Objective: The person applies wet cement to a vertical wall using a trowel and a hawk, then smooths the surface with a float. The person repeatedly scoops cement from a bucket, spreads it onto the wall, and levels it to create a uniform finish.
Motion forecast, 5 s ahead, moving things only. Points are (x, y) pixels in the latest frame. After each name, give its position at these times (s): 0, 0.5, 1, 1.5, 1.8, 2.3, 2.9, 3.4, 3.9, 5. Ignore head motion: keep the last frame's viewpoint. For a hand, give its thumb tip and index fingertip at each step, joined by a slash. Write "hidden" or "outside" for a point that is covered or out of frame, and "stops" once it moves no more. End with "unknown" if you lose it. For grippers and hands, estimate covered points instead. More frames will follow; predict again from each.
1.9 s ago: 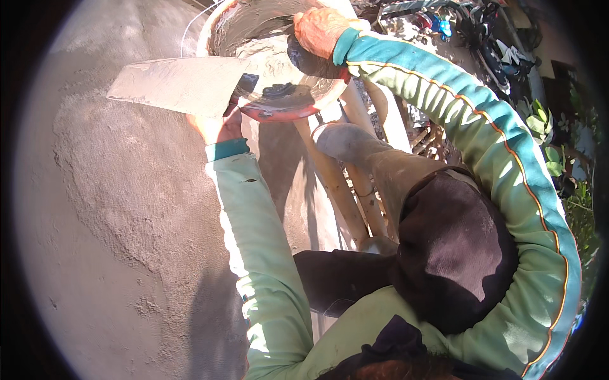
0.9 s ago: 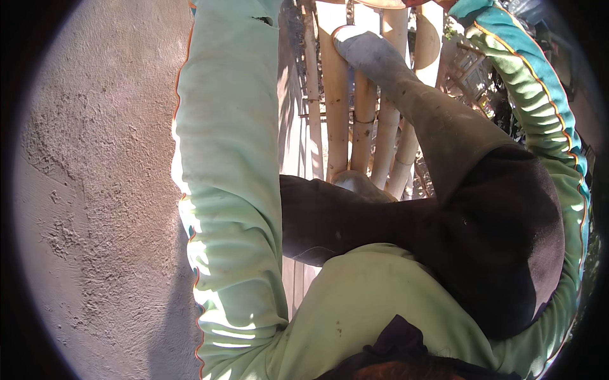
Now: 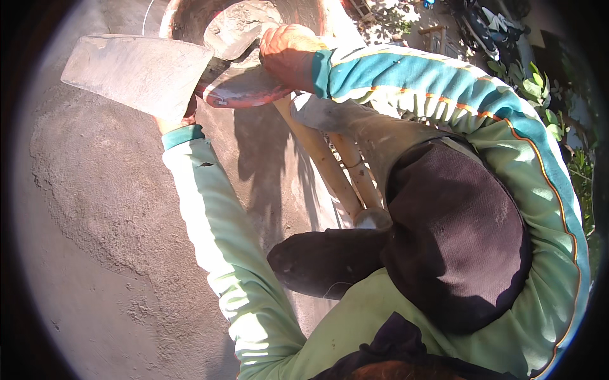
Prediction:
rectangular plastering float: (138, 74) (140, 65) (151, 36) (162, 30) (166, 36) (155, 63) (160, 66) (169, 83) (174, 80) (182, 116)
wooden-handled scooping trowel: (243, 36) (254, 46) (276, 17) outside (289, 23) (273, 12) (278, 34) (291, 29) (285, 54) (251, 11)
left hand: (166, 84)/(173, 71) (170, 66)/(170, 57) (160, 40)/(177, 19) (160, 40)/(183, 15) (169, 49)/(178, 34) (177, 67)/(180, 54) (202, 72)/(197, 65) (240, 86)/(234, 81) (242, 74)/(234, 67) (191, 130)/(199, 106)
right hand: (292, 65)/(291, 52) (303, 60)/(297, 39) (326, 35)/(316, 21) (308, 29)/(319, 28) (332, 39)/(330, 30) (326, 37)/(316, 24) (332, 47)/(327, 29) (330, 36)/(335, 30) (324, 70)/(330, 59) (294, 26)/(295, 45)

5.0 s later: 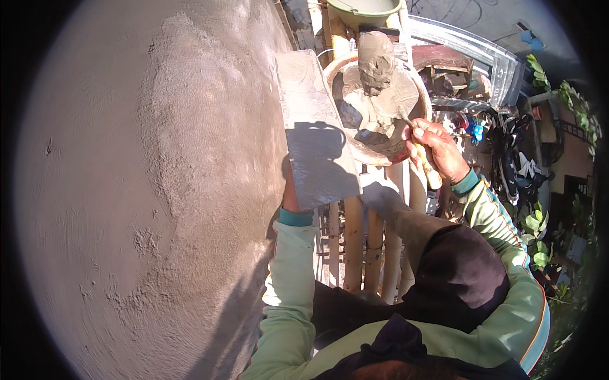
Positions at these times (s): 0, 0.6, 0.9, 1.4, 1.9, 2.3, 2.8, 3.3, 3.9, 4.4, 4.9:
rectangular plastering float: (314, 131) (340, 132) (326, 180) (304, 339) outside (268, 352) outside outside (251, 373) (258, 343) hidden
wooden-handled scooping trowel: (398, 103) (403, 102) (400, 74) hidden hidden hidden hidden hidden hidden hidden hidden
left hand: (315, 145)/(329, 134) (337, 169)/(355, 157) (309, 220)/(330, 200) (322, 361)/(329, 341) outside/(328, 379) (266, 347)/(261, 348) outside outside unknown
right hand: (415, 128)/(407, 139) (423, 122)/(424, 104) (421, 103)/(421, 90) (266, 234)/(261, 222) (288, 296)/(281, 295) (281, 238)/(270, 246) (274, 260)/(264, 264) (262, 274)/(250, 273) (267, 272)/(258, 274) (271, 248)/(261, 247) (265, 257)/(257, 261)

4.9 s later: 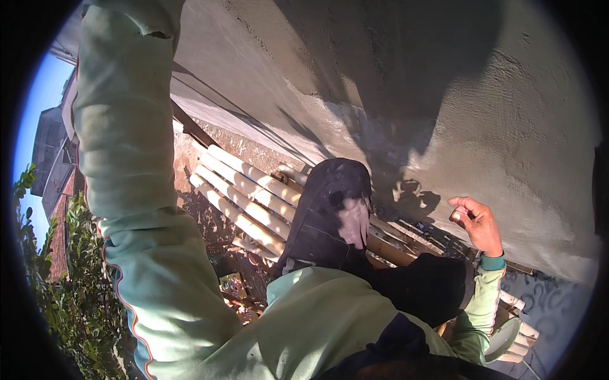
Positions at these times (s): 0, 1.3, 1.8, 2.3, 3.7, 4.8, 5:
rectangular plastering float: hidden (375, 131) (400, 125) (431, 119) (297, 110) (306, 114) (291, 78)
right hand: (457, 218)/(455, 207) (472, 238)/(471, 227) (463, 221)/(461, 211) (466, 225)/(463, 210) (463, 216)/(462, 207) (466, 216)/(464, 217) (463, 216)/(460, 214)

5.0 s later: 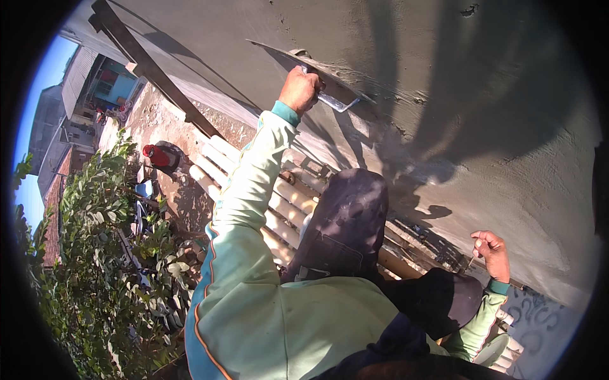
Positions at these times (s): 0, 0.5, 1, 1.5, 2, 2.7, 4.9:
rectangular plastering float: (314, 74) (319, 44) (344, 94) (359, 129) (341, 122) (324, 116) hidden
left hand: (316, 77)/(313, 77) (318, 44)/(323, 54) unknown
right hand: (476, 239)/(472, 236) (477, 233)/(475, 228) (470, 226)/(466, 221) (475, 246)/(472, 241) (466, 226)/(462, 222) (471, 248)/(466, 245) (469, 220)/(465, 218)

